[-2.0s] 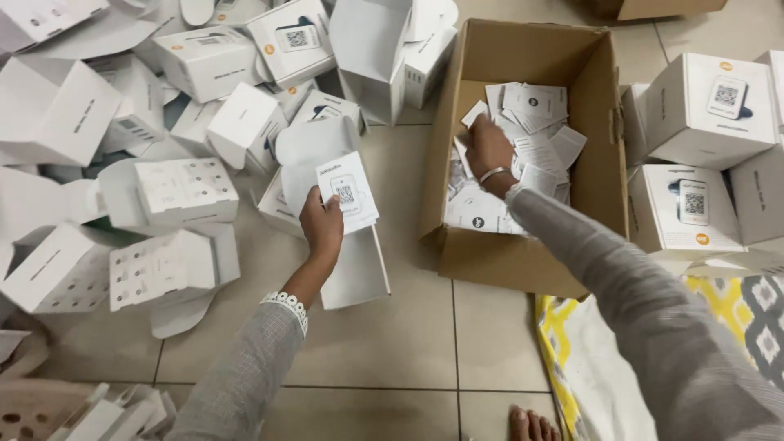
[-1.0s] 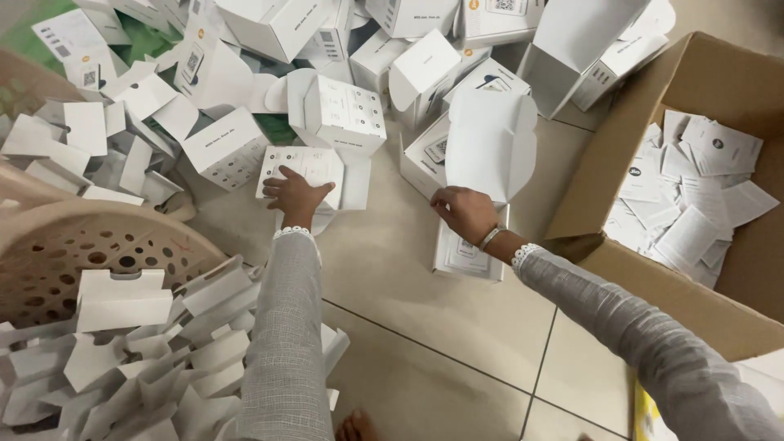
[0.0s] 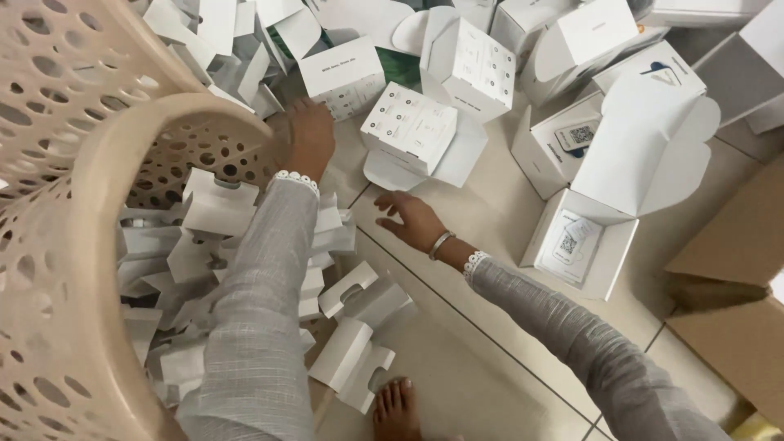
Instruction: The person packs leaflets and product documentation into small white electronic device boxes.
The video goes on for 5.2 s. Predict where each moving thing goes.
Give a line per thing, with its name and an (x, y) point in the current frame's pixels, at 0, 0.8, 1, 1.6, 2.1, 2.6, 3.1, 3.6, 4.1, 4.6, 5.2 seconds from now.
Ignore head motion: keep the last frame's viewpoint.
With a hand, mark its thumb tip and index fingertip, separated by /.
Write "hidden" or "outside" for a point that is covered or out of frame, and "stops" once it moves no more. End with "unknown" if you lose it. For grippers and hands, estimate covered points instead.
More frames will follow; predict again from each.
white cardboard insert with round hole: hidden outside (500, 23) (502, 212) (519, 227) (519, 227) (519, 227) (519, 227) (519, 227) (514, 235) (604, 211)
folded white cardboard spacer: (371, 300) (371, 300) (371, 300) (371, 300) (390, 294) (644, 261) (710, 265) (614, 262) (584, 256) (584, 248) (585, 257)
left hand: (322, 131)/(316, 116) (295, 8)/outside outside (448, 178)/(439, 159) (400, 285)/(405, 260) (582, 214)/(595, 199) (632, 198)/(631, 206) (512, 207)/(500, 164) (471, 235)/(502, 175) (491, 203)/(503, 195) (527, 157)/(519, 151)
right hand: (378, 223)/(379, 204) (448, 164)/(448, 149) (532, 151)/(533, 137) (528, 214)/(536, 195) (480, 228)/(481, 211) (664, 184)/(610, 192) (695, 234)/(725, 196) (602, 237)/(613, 216) (593, 231)/(599, 221) (602, 235)/(606, 219) (587, 201)/(599, 207)

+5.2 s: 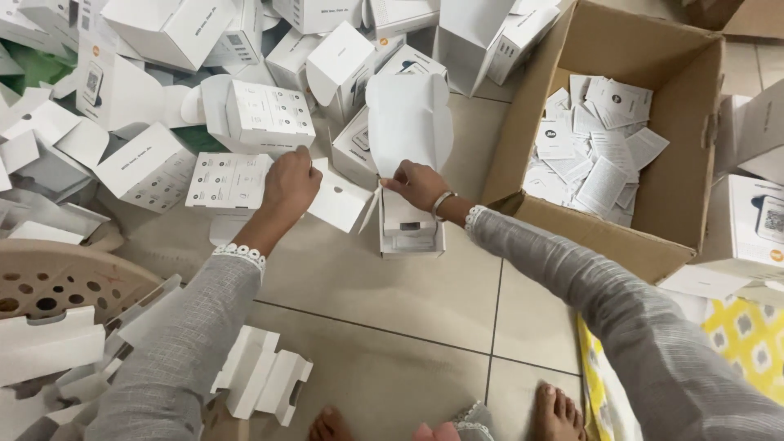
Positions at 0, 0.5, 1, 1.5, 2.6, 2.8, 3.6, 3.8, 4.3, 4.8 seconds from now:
white device box with QR picture: (410, 206) (410, 206) (410, 206) (410, 206) (435, 171) (435, 172) (431, 180) (435, 175) (433, 170) (423, 179)
white cardboard insert with round hole: (342, 196) (421, 196) (425, 183) (429, 184) (442, 179) (442, 180) (435, 186) (436, 185) (439, 176) (429, 184)
left hand: (314, 172)/(305, 170) (394, 154)/(367, 161) (402, 133)/(395, 130) (397, 143)/(391, 139) (413, 150)/(411, 148) (413, 148)/(411, 146) (424, 158)/(425, 159) (421, 153)/(425, 153) (410, 168)/(410, 165) (364, 130)/(378, 140)
right hand: (382, 183)/(400, 182) (427, 175)/(431, 168) (431, 153)/(425, 152) (437, 162)/(433, 162) (444, 158)/(440, 155) (436, 166)/(438, 156) (425, 212)/(430, 162) (429, 216)/(429, 166) (435, 202)/(435, 194) (438, 211)/(430, 206)

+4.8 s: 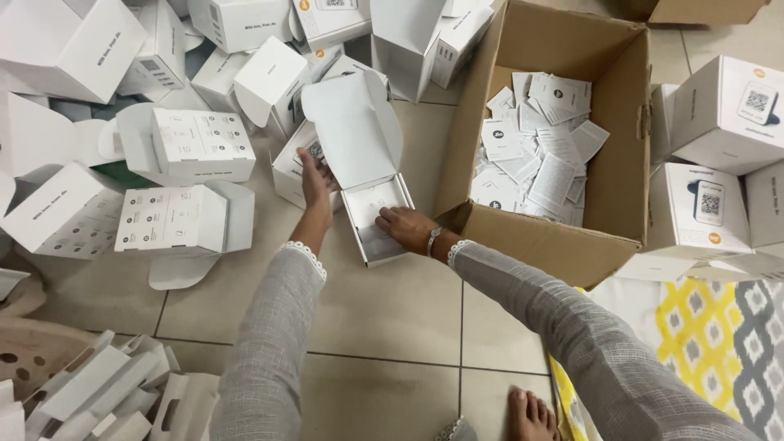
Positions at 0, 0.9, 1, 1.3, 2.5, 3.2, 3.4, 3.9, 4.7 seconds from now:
white device box with QR picture: (370, 202) (374, 190) (375, 189) (374, 203) (380, 215) (379, 230) (379, 237) (373, 190) (371, 190)
white cardboard insert with round hole: (374, 211) (376, 227) (376, 227) (376, 227) (376, 227) hidden hidden hidden hidden
left hand: (307, 150)/(325, 157) (336, 166)/(341, 148) (335, 165)/(339, 142) (313, 141)/(338, 142) (343, 161)/(352, 177) (369, 225)/(349, 213) (362, 221)/(356, 225) (347, 142)/(344, 144) (357, 196)/(330, 161)
right hand: (392, 228)/(384, 223) (444, 116)/(405, 142) (449, 107)/(402, 134) (427, 98)/(396, 135) (413, 138)/(400, 166) (389, 217)/(413, 200) (386, 216)/(396, 230) (378, 141)/(400, 154) (377, 188)/(399, 151)

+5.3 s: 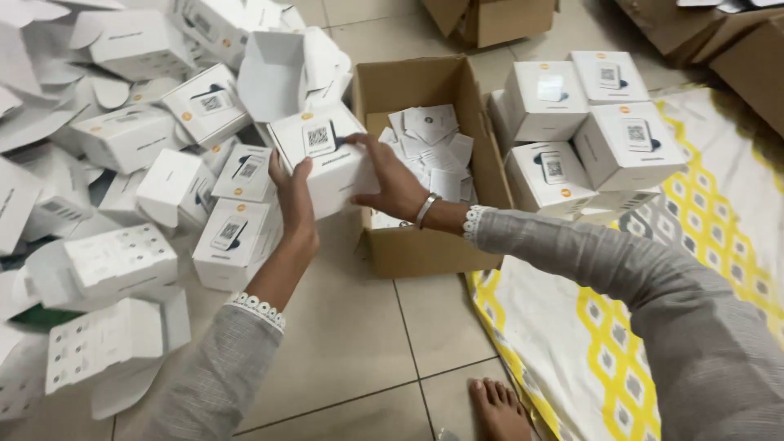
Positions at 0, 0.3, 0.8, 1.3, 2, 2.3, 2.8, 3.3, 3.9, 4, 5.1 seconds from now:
white device box with QR picture: (325, 157) (492, 147) (546, 170) (579, 159) stops
white device box with QR picture: (233, 243) (233, 243) (233, 243) (233, 243) (250, 237) (264, 249) (267, 236) (276, 259) (277, 272) stops
left hand: (305, 160)/(275, 151) (493, 158)/(456, 138) (584, 191)/(546, 157) (529, 175)/(495, 146) (234, 242)/(203, 233) (260, 257)/(223, 248) (261, 287)/(251, 248) (230, 231)/(229, 227) (315, 178)/(286, 159) (354, 174)/(339, 160) (391, 185)/(385, 185)
right hand: (351, 203)/(350, 137) (521, 200)/(550, 132) (583, 203)/(624, 155) (561, 185)/(613, 143) (264, 230)/(278, 202) (272, 238)/(290, 246) (291, 211)/(297, 228) (309, 312)/(305, 287) (334, 199)/(344, 201) (366, 176)/(372, 176) (419, 138)/(425, 123)

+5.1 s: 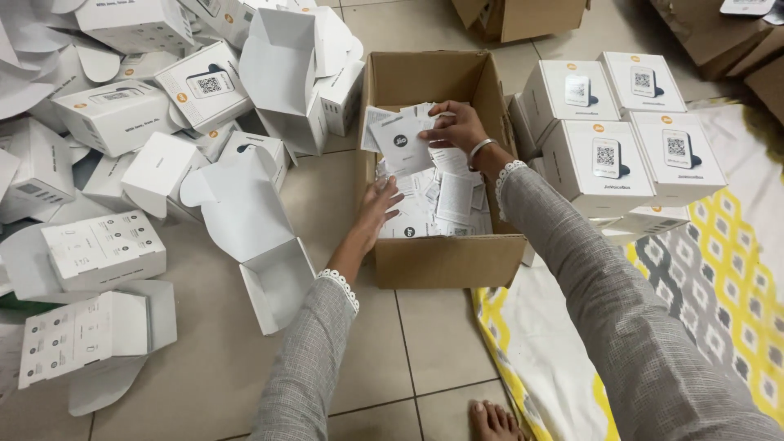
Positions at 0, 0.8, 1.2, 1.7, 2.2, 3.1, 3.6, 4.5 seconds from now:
white product leaflet: (402, 142) (379, 188) (384, 191) (381, 192) (374, 193) (373, 193) (374, 194) (264, 302)
left hand: (392, 181)/(386, 179) (382, 187)/(384, 181) (386, 188)/(391, 182) (380, 188)/(387, 180) (374, 186)/(380, 182) (378, 191)/(387, 187) (380, 188)/(390, 180) (257, 264)/(255, 262)
right hand: (425, 131)/(432, 115) (433, 197)/(439, 192) (433, 192)/(459, 212) (425, 166)/(441, 161) (425, 122)/(440, 113) (384, 171)/(386, 154) (379, 178)/(382, 176) (266, 283)/(253, 274)

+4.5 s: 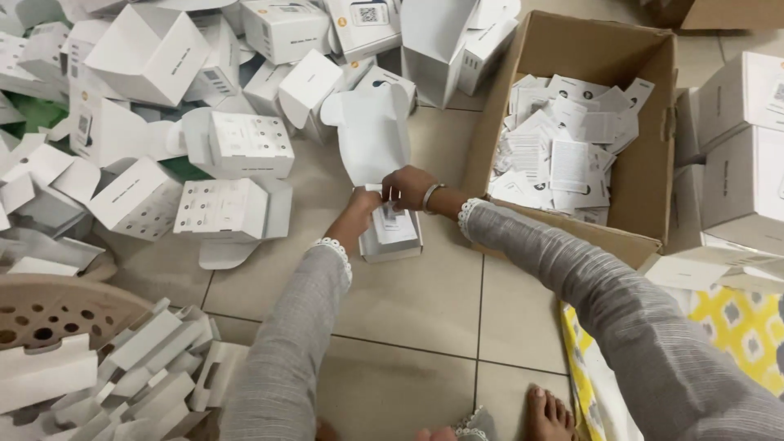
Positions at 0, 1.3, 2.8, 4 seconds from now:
white cardboard insert with round hole: hidden (108, 193) (364, 181) (314, 279)
left hand: (384, 195)/(382, 193) (134, 203)/(118, 193) (336, 163)/(344, 155) (259, 257)/(273, 247)
right hand: (396, 209)/(387, 198) (227, 242)/(224, 229) (375, 151)/(389, 156) (304, 224)/(316, 205)

